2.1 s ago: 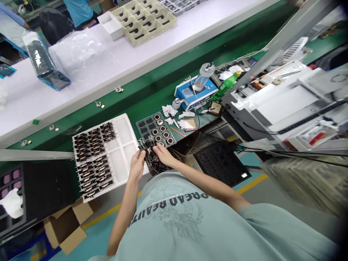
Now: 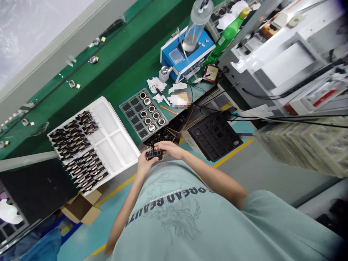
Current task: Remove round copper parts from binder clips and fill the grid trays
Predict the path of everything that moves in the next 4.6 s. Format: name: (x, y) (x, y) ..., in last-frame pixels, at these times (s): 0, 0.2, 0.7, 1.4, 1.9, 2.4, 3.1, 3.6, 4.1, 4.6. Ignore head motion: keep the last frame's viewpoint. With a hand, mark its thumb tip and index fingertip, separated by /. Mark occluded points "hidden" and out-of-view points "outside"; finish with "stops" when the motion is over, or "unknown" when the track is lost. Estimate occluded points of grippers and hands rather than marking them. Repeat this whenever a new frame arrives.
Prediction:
round copper ring part: hidden (165, 157) (170, 164) (161, 157) (202, 120) (213, 113) (137, 115) (136, 116) (127, 120) hidden
round copper ring part: hidden hidden hidden (153, 157) hidden hidden (143, 171) (129, 172) (130, 156) (133, 118)
black binder clips: (153, 154) (158, 153) (163, 157) hidden hidden hidden hidden hidden hidden hidden
left hand: (158, 158)/(151, 150) (164, 160)/(158, 149) (171, 165)/(168, 151) (162, 157)/(157, 153) (183, 124)/(179, 125) (186, 119)/(183, 120) (142, 162)/(143, 164) (128, 165)/(130, 166) (129, 153)/(132, 156) (132, 154)/(136, 156)
right hand: (157, 145)/(155, 147) (162, 145)/(161, 146) (162, 153)/(162, 155) (163, 159)/(160, 148) (197, 125)/(199, 118) (213, 113)/(207, 112) (141, 112)/(138, 113) (140, 116)/(140, 118) (136, 150)/(129, 148) (133, 115)/(133, 118)

